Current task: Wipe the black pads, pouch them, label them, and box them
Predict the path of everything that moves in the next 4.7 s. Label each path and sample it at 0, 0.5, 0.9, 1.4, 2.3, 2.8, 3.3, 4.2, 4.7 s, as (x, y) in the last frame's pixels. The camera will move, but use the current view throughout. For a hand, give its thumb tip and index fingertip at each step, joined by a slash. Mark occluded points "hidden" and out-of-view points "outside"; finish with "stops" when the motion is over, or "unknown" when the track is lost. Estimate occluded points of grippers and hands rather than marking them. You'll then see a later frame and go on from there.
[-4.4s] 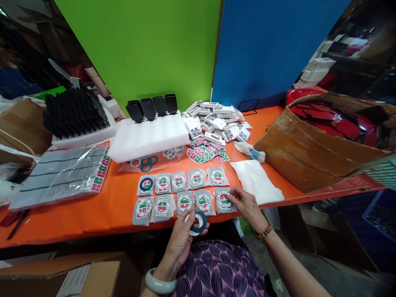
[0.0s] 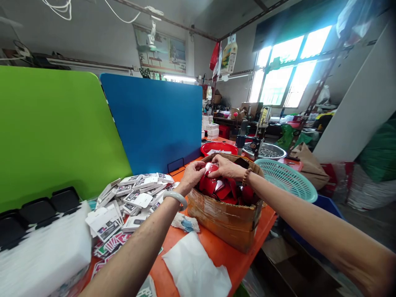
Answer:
stack of red plates: (212, 172) (208, 174) (205, 178) (203, 181) (221, 171) (220, 168) (221, 174) (223, 170) (225, 169)
left hand: (207, 170)/(207, 165) (204, 166)/(206, 163) (203, 164)/(206, 166) (203, 163)/(207, 168) (205, 157)/(205, 159) (211, 154)/(216, 160) (210, 155)/(212, 163) (217, 172)/(215, 163) (230, 168)/(229, 165)
right hand: (208, 178)/(210, 165) (207, 184)/(207, 169) (209, 187)/(203, 172) (210, 188)/(201, 178) (221, 164)/(225, 159) (217, 162)/(220, 154) (220, 167)/(223, 161) (224, 160)/(227, 154) (226, 158)/(232, 153)

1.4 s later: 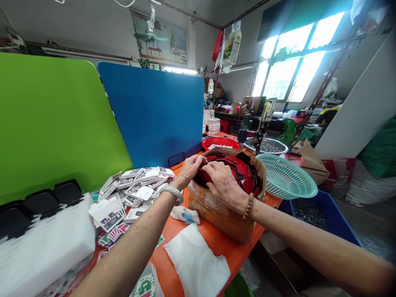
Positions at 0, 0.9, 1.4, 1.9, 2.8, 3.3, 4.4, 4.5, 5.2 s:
stack of red plates: (204, 174) (223, 164) (221, 161) (222, 168) (224, 164) (227, 162) (220, 175) (218, 174) (200, 178)
left hand: (204, 156)/(208, 162) (206, 150)/(206, 152) (212, 148)/(217, 154) (211, 149)/(213, 156) (218, 166)/(216, 157) (232, 161)/(230, 159) (208, 154)/(228, 162) (211, 152)/(226, 160) (198, 162)/(202, 165)
right hand: (211, 182)/(202, 171) (223, 157)/(226, 152) (219, 156)/(222, 148) (221, 160)/(224, 155) (226, 153)/(229, 148) (228, 152)/(234, 146) (215, 173)/(206, 168) (213, 173)/(205, 167) (230, 196)/(225, 186)

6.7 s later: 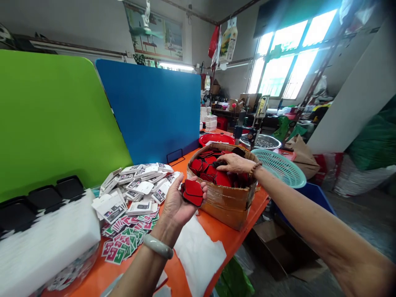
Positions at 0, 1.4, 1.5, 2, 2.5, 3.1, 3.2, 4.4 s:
stack of red plates: (192, 192) outside outside outside outside outside outside outside
red square plate: hidden hidden outside outside (152, 280) (155, 283) stops
left hand: (186, 175)/(194, 178) outside outside outside outside outside outside outside
right hand: (218, 169)/(216, 164) outside outside outside (151, 279)/(153, 269) outside outside outside

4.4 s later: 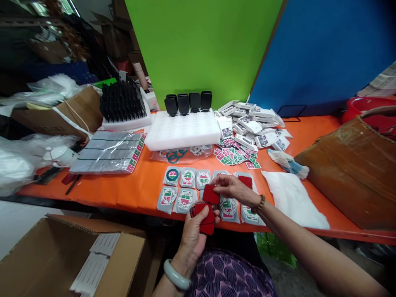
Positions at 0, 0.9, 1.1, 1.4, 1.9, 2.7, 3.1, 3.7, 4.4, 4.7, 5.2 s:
stack of red plates: (204, 219) (193, 214) (192, 216) (185, 213) (177, 210) (170, 217) (170, 220) (172, 233) (180, 234) (182, 233) (189, 231)
red square plate: (211, 195) (203, 178) stops
red square plate: hidden (195, 204) (193, 179) (188, 176) stops
red square plate: hidden hidden hidden hidden hidden hidden (174, 211) (167, 200) stops
left hand: (210, 207)/(206, 202) (196, 205)/(191, 198) (194, 207)/(189, 202) (185, 208)/(181, 200) (176, 204)/(172, 200) (168, 211)/(169, 206) (171, 212)/(170, 208) (167, 225)/(170, 219) (179, 223)/(181, 218) (181, 226)/(183, 219) (191, 220)/(190, 215)
right hand: (212, 191)/(212, 188) (196, 199)/(199, 193) (193, 178)/(199, 174) (191, 175)/(191, 172) (178, 190)/(184, 191) (173, 171)/(174, 172) (172, 206)/(179, 202) (170, 197)/(169, 194) (187, 200)/(193, 198) (188, 198)/(190, 199) (195, 221)/(199, 219)

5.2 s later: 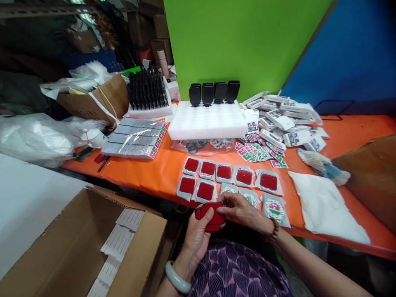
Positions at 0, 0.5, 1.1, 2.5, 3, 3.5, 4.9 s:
stack of red plates: (210, 218) (216, 215) (224, 211) (254, 218) (311, 218) outside hidden
red square plate: (213, 212) (228, 194) stops
left hand: (214, 208)/(211, 203) (216, 209)/(216, 204) (230, 204)/(228, 200) (263, 208)/(261, 210) (299, 212)/(292, 216) (292, 216)/(275, 212) (191, 177)/(180, 170)
right hand: (217, 210)/(220, 208) (231, 191)/(236, 191) (248, 197)/(253, 199) (282, 200)/(278, 196) (322, 221)/(310, 211) outside (257, 211)/(259, 196)

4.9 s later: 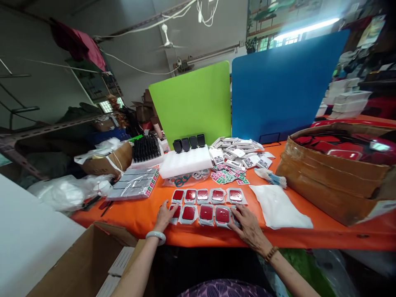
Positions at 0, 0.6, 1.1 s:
red square plate: (175, 211) (183, 211) (182, 215)
left hand: (177, 204)/(170, 201) (189, 207)/(186, 203) (184, 198)/(178, 191)

